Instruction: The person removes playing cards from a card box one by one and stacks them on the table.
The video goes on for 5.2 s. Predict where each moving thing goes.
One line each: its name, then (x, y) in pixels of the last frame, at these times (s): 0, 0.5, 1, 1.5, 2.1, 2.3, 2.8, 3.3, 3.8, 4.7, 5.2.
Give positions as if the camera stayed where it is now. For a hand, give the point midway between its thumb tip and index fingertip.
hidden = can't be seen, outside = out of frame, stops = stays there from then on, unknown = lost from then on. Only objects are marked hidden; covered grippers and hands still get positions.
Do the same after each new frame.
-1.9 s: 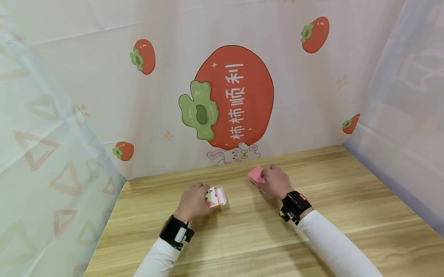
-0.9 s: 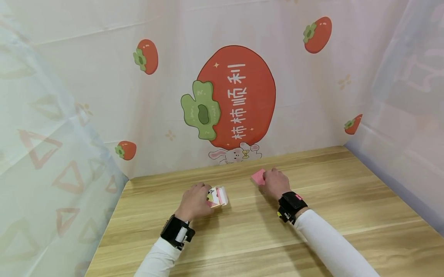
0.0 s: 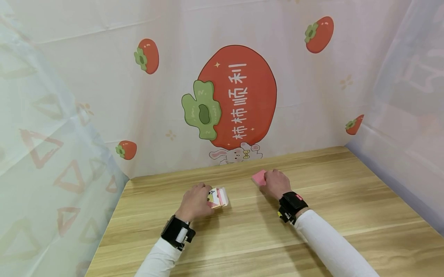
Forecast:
right hand: (261, 186) (261, 187) (261, 187) (261, 181) (241, 183) (226, 194) (223, 200) (225, 201) (229, 199) (224, 202) (226, 204)

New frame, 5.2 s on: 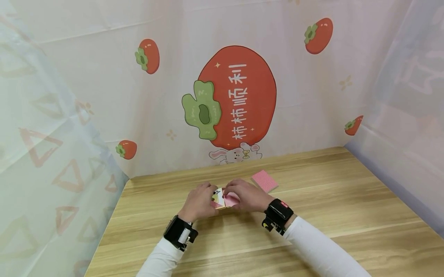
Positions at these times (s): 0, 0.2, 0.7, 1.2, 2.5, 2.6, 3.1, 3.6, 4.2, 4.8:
pink-backed playing card: (231, 199) (232, 198) (233, 195) (244, 180) (260, 176) stops
right hand: (225, 204) (226, 205) (233, 202) (245, 188) (260, 184) stops

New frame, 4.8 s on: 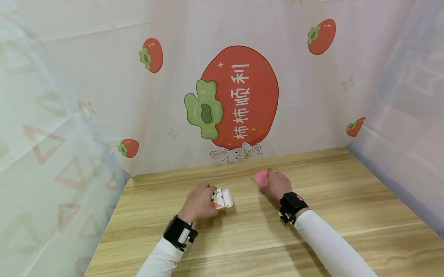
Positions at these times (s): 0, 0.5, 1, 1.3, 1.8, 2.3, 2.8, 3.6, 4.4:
pink-backed playing card: hidden hidden hidden hidden (231, 192) (232, 195) (234, 199) (242, 185) (262, 176)
right hand: (262, 183) (240, 183) (225, 196) (227, 196) (229, 197) (228, 197) (229, 204) (244, 192) (263, 184)

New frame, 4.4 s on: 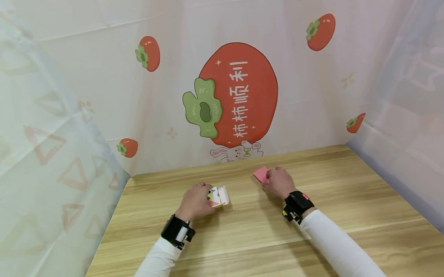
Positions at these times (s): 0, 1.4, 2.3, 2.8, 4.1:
right hand: (263, 182) (263, 186) (264, 181) (238, 185) (230, 190)

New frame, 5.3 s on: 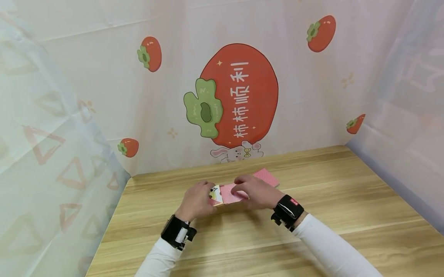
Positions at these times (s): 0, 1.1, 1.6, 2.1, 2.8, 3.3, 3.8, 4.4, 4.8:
white playing card box: (216, 195) (215, 196) (216, 196) (216, 196) (216, 197) (217, 197) (219, 199) (224, 200) (224, 198)
pink-backed playing card: (232, 193) (261, 173) (263, 174) (262, 176) (261, 176) (261, 176) (266, 179) stops
left hand: (211, 199) (208, 200) (209, 200) (209, 200) (210, 201) (210, 202) (213, 203) (219, 202) (220, 201)
right hand: (233, 199) (260, 180) (262, 182) (262, 183) (262, 183) (261, 178) (251, 180) (226, 197) (228, 197)

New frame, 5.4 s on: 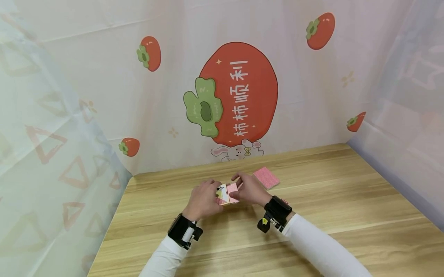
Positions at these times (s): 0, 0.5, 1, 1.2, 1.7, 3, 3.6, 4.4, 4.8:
pink-backed playing card: (232, 190) (231, 194) (234, 198) (234, 198) (236, 192) (262, 172) stops
right hand: (228, 190) (225, 196) (228, 201) (227, 203) (237, 198) (263, 180) stops

